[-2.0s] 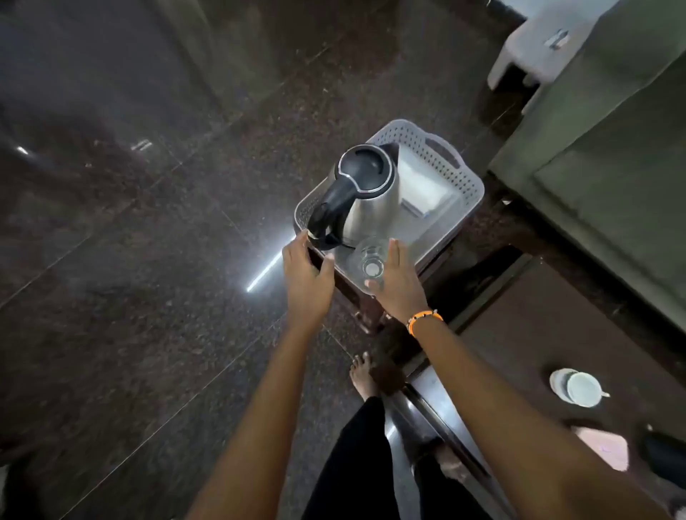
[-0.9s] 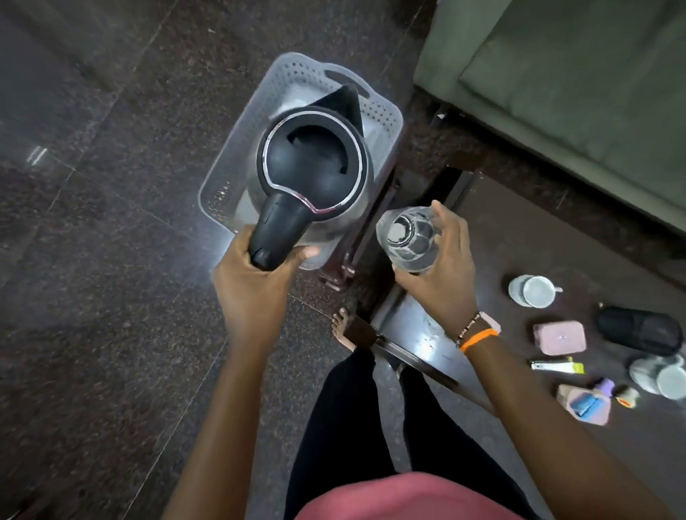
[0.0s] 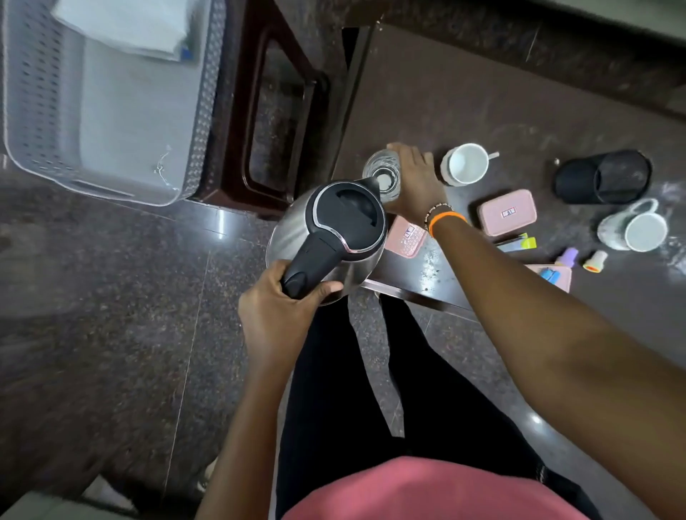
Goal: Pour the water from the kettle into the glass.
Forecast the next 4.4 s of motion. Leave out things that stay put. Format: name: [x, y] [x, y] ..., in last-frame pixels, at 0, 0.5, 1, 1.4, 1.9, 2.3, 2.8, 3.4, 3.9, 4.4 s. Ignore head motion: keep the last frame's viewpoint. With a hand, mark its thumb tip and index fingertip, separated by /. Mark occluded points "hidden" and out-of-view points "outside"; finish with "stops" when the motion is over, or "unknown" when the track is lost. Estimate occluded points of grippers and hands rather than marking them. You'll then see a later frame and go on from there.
steel electric kettle with black handle: [332, 236] [342, 232] [360, 222] [362, 217] [363, 210] [367, 215] [368, 216] [366, 219] stops
left hand: [343, 282]/[305, 283] [346, 252]/[307, 269] [359, 232]/[321, 257] [366, 223]/[324, 246] [365, 213]/[338, 227] [368, 223]/[326, 240] [368, 217]/[326, 239] [366, 209]/[333, 229] [367, 205]/[334, 222] [368, 202]/[339, 220]
right hand: [378, 203]/[389, 148] [399, 205]/[403, 152] stops

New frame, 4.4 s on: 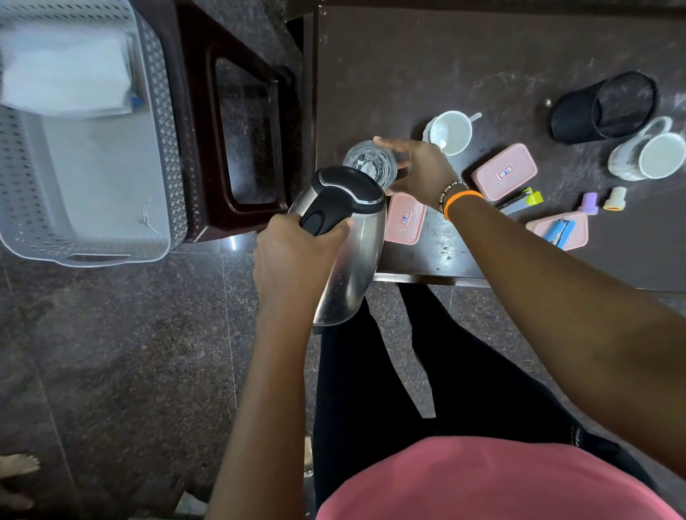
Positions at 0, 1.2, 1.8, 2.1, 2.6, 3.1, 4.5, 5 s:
left hand: [349, 215]/[324, 241] [346, 215]/[317, 241] [347, 218]/[319, 241] [347, 221]/[317, 241] [347, 218]/[318, 226] [346, 220]/[317, 232] [350, 213]/[315, 222] [348, 211]/[313, 221]

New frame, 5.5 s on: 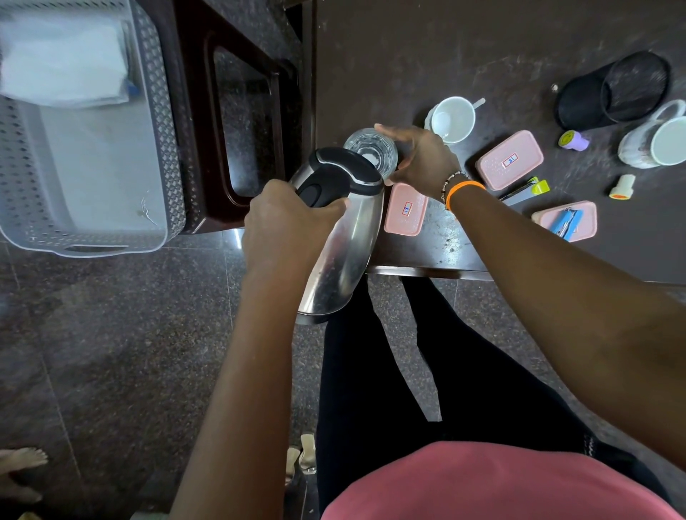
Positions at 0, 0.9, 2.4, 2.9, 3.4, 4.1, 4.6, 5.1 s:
steel electric kettle with black handle: [337, 227] [336, 224] [348, 223] [348, 221] [346, 208] [248, 161] [122, 105] [147, 108]
left hand: [349, 194]/[308, 206] [347, 192]/[305, 205] [351, 193]/[314, 210] [346, 219]/[309, 251] [334, 253]/[294, 281] [40, 350]/[6, 351] outside outside
right hand: [388, 183]/[374, 127] [389, 182]/[377, 130] [386, 181]/[376, 130] [389, 184]/[377, 128] [385, 185]/[381, 137] [212, 182]/[205, 189] [147, 192]/[142, 175] [162, 189]/[160, 175]

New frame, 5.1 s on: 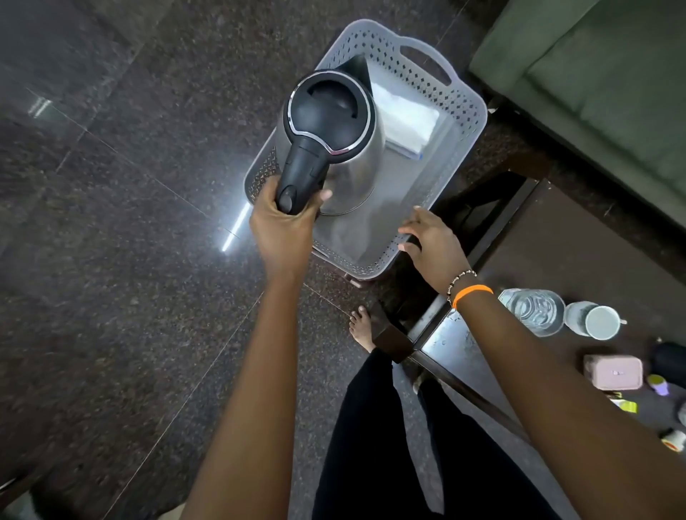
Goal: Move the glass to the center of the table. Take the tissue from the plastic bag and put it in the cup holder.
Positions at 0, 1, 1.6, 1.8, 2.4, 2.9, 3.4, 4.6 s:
steel electric kettle with black handle: [328, 137] [287, 153] stops
clear drinking glass: [533, 310] [531, 308] [677, 334] outside [670, 333] stops
plastic bag with blue zip: [407, 121] [407, 121] [407, 121] [407, 121] [407, 121] [407, 121] [407, 121] [446, 147]
left hand: [332, 189]/[307, 182] [508, 335]/[521, 320] [631, 361]/[649, 347] [644, 360]/[658, 348] [644, 360]/[653, 351] [626, 347]/[634, 334] [467, 267]/[479, 250] [442, 195]/[439, 192]
right hand: [404, 240]/[401, 227] [522, 328]/[555, 292] [664, 354]/outside outside [664, 353]/outside outside [532, 249]/[522, 243] [472, 183]/[483, 167]

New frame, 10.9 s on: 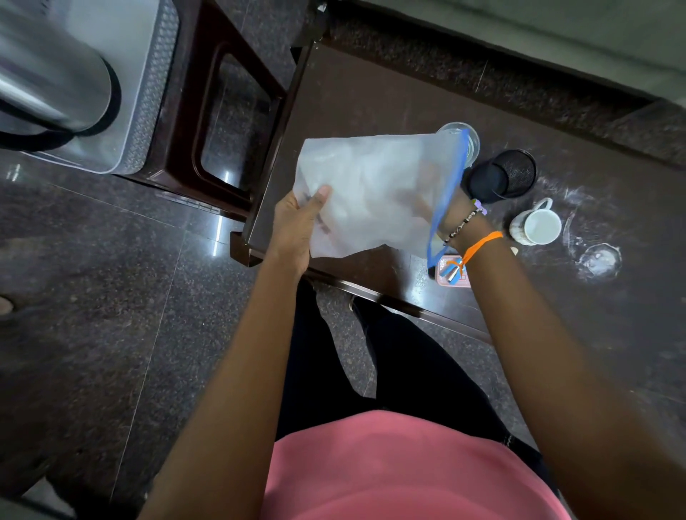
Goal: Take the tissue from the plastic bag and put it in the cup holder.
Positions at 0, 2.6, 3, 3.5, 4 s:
plastic bag with blue zip: [377, 195] [356, 184] [339, 183] [383, 177] [408, 180]
folded white tissue: hidden [429, 211] [453, 183] [477, 213] [528, 172]
left hand: [328, 190]/[329, 183] [320, 196]/[312, 185] [310, 199]/[291, 193] [359, 188]/[343, 177] [381, 189]/[375, 183]
right hand: [423, 169]/[413, 169] [414, 185]/[416, 178] [445, 208]/[454, 168] [474, 212]/[489, 188] [537, 173]/[554, 159]

